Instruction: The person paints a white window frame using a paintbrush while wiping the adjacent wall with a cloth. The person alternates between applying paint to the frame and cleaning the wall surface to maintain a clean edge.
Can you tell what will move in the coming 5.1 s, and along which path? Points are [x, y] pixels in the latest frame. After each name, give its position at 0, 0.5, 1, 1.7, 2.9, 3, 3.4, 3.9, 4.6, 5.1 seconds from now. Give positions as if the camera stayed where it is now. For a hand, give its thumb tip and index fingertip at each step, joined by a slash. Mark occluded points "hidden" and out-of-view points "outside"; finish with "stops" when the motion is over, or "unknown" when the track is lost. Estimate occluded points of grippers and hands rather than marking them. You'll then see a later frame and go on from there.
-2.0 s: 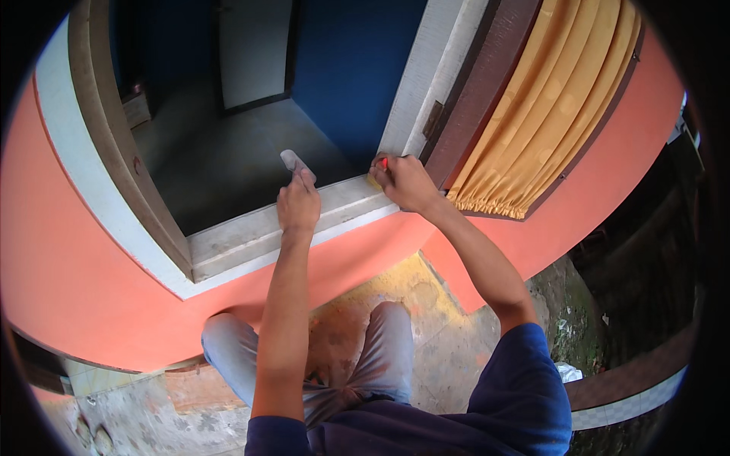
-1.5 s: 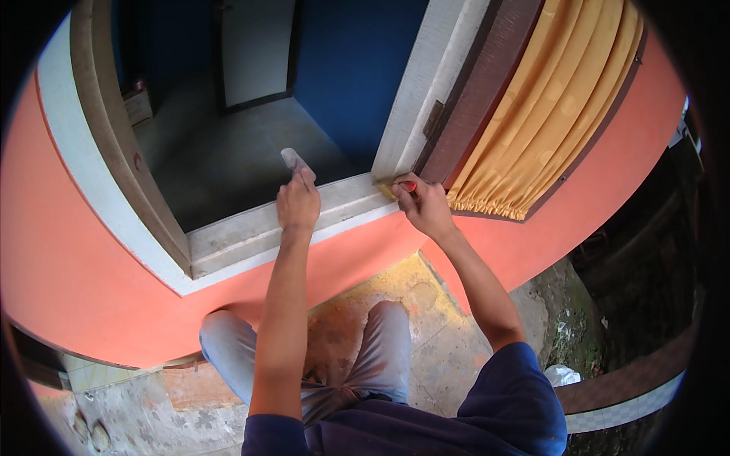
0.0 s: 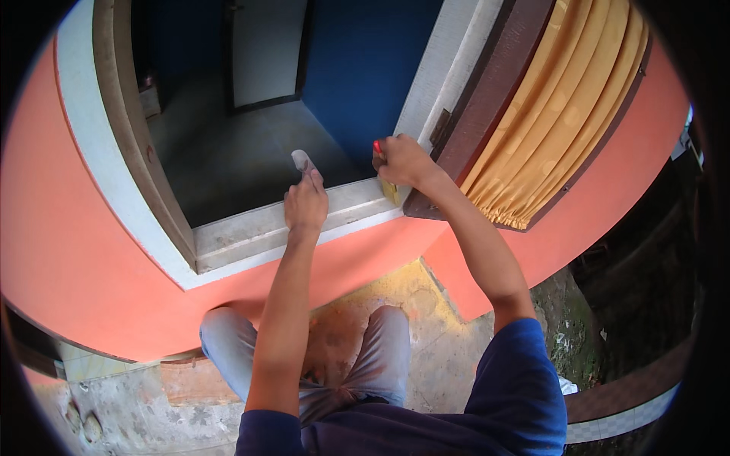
wooden paintbrush with red tip: [384, 173] [375, 145] [376, 109] [396, 127] [483, 32] stops
folded grey sandpaper: [305, 163] [302, 164] [303, 164] [304, 162] [393, 143] [392, 148] [392, 153] [403, 120] [391, 152] [401, 121]
left hand: [316, 171]/[313, 176] [315, 173]/[313, 178] [315, 173]/[307, 162] [315, 173]/[309, 165] [397, 154]/[387, 149] [398, 160]/[389, 155] [398, 162]/[392, 143] [403, 141]/[399, 123] [398, 159]/[394, 140] [405, 141]/[400, 121]
right hand: [376, 161]/[379, 158] [367, 152]/[370, 148] [375, 117]/[374, 108] [395, 125]/[398, 122] [478, 55]/[479, 45] stops

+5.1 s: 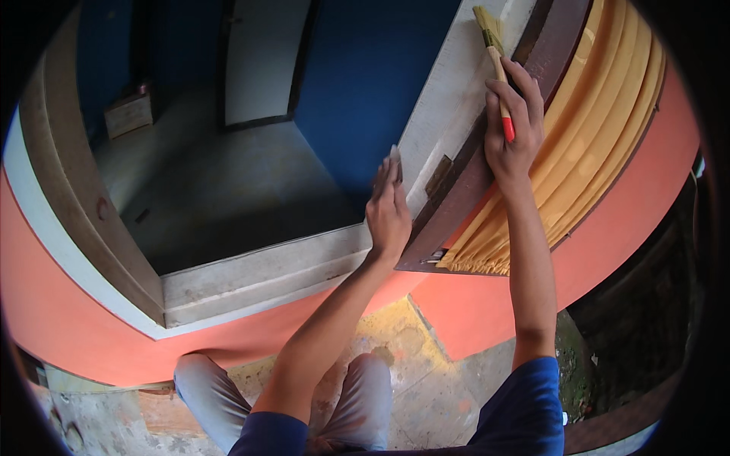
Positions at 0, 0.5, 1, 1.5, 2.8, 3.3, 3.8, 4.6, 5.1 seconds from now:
folded grey sandpaper: [395, 163] [404, 137] [409, 124] [415, 138] [418, 123] [443, 77] [431, 98] [397, 191] [400, 191]
left hand: [398, 186]/[393, 162] [404, 164]/[399, 137] [409, 155]/[402, 130] [414, 171]/[407, 145] [423, 150]/[415, 127] [450, 116]/[441, 85] [440, 137]/[431, 102] [410, 207]/[406, 179] [409, 210]/[407, 183]

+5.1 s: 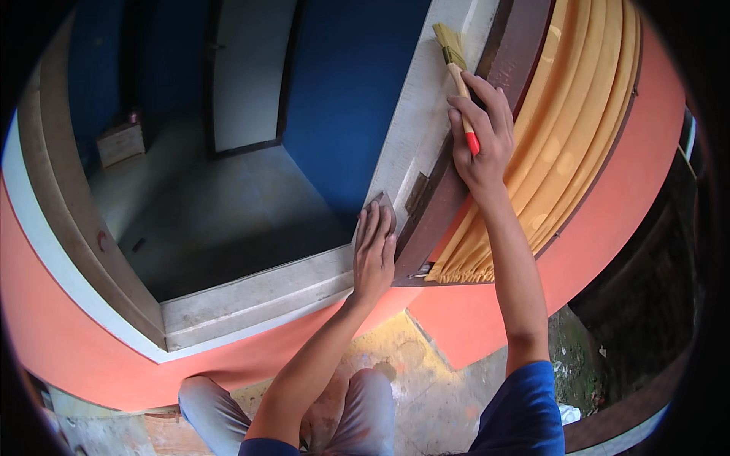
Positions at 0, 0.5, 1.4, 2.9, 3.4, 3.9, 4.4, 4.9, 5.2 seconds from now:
wooden paintbrush with red tip: [459, 81] [462, 82] [460, 81] [460, 79] [462, 80] [462, 79] [456, 80] [459, 83] [421, 129]
folded grey sandpaper: [382, 210] [385, 205] [361, 215] [370, 223] [374, 208] [381, 189] [399, 153] [380, 169] [345, 213]
left hand: [392, 228]/[388, 201] [397, 221]/[391, 192] [375, 226]/[368, 203] [390, 239]/[382, 220] [388, 225]/[382, 210] [394, 218]/[386, 198] [411, 192]/[402, 169] [395, 199]/[387, 181] [348, 227]/[349, 223]
right hand: [450, 108]/[454, 97] [452, 108]/[455, 98] [451, 107]/[454, 97] [453, 105]/[455, 95] [453, 104]/[456, 95] [453, 105]/[456, 95] [448, 109]/[453, 99] [448, 109]/[453, 100] [416, 162]/[413, 149]

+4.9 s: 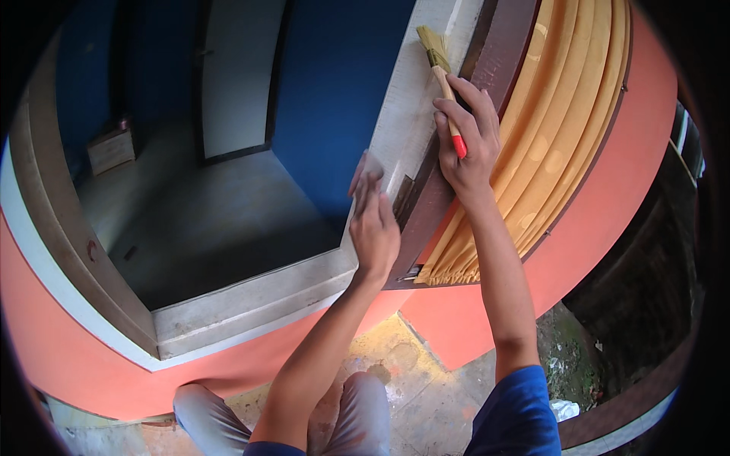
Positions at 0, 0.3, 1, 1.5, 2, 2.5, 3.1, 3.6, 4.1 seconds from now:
wooden paintbrush with red tip: [444, 83] [406, 131] [342, 220] [343, 191] [325, 212] [330, 231] [330, 222] [333, 223] [383, 122]
folded grey sandpaper: [367, 172] [333, 217] [276, 254] [270, 253] [271, 251] [268, 249] stops
left hand: [382, 201]/[375, 183] [336, 231]/[337, 226] [279, 248]/[294, 265] [275, 247]/[289, 265] [277, 247]/[289, 264] [278, 246]/[289, 263] [277, 246]/[287, 262] [275, 246]/[283, 260] [276, 248]/[282, 258]
right hand: [433, 110]/[437, 101] [402, 164]/[399, 151] [341, 204]/[351, 201] [332, 196]/[339, 189] [321, 216]/[324, 212] [319, 223]/[322, 223] [321, 223]/[323, 224] [329, 223]/[337, 222] [378, 139]/[379, 131]

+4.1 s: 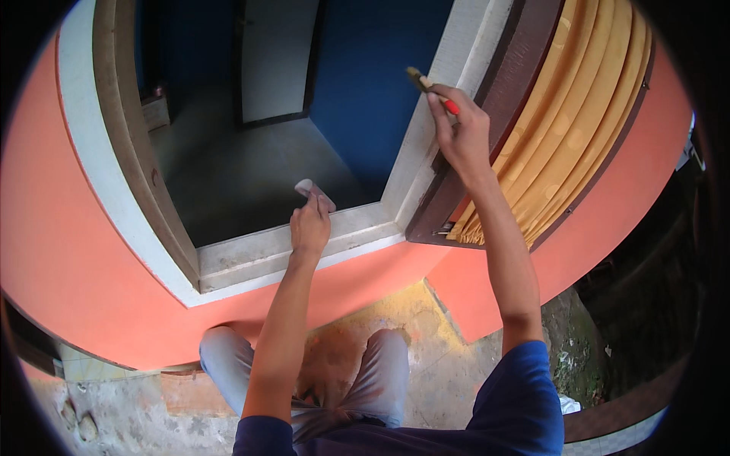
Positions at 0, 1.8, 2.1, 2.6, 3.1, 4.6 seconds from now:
wooden paintbrush with red tip: [431, 89] [455, 79] stops
folded grey sandpaper: [314, 194] [391, 173] [410, 150] [396, 174] [390, 184] [381, 177]
left hand: [323, 197]/[327, 208] [405, 181]/[400, 162] [420, 167]/[411, 150] [408, 186]/[400, 166] [401, 193]/[395, 175] [399, 191]/[387, 178]
right hand: [426, 103]/[428, 96] [458, 89]/[460, 82] [460, 86]/[462, 80] stops

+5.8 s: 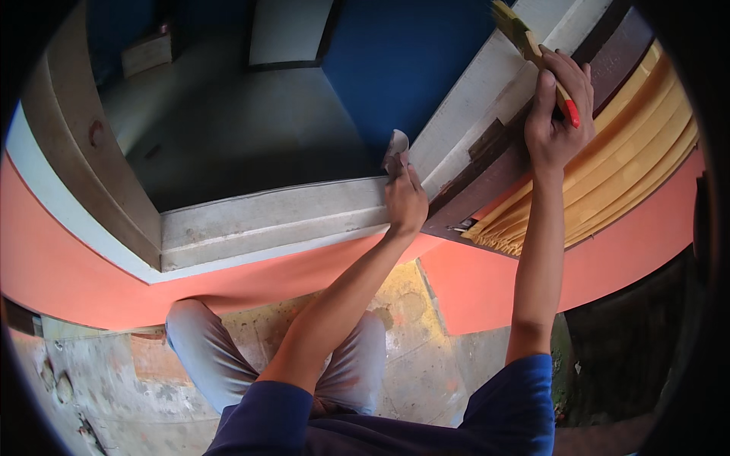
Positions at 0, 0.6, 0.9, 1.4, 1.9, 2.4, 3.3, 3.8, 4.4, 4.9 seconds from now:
folded grey sandpaper: [397, 150] [398, 146] [402, 151] [408, 171] [396, 150] [405, 162] [411, 135] [429, 165] [456, 115] [439, 141]
left hand: [414, 173]/[408, 164] [416, 169]/[408, 159] [417, 172]/[408, 163] [423, 195]/[415, 178] [407, 170]/[402, 152] [416, 185]/[406, 169] [427, 166]/[419, 150] [438, 193]/[429, 170] [460, 149]/[453, 122] [448, 175]/[441, 148]
right hand: [543, 67]/[543, 58] [543, 69]/[543, 59] [544, 73]/[544, 64] [541, 65]/[541, 56] [526, 65]/[529, 56] [528, 64]/[531, 55] [532, 72]/[536, 63] [529, 70]/[533, 62] [528, 70]/[533, 62] [553, 78]/[558, 68]

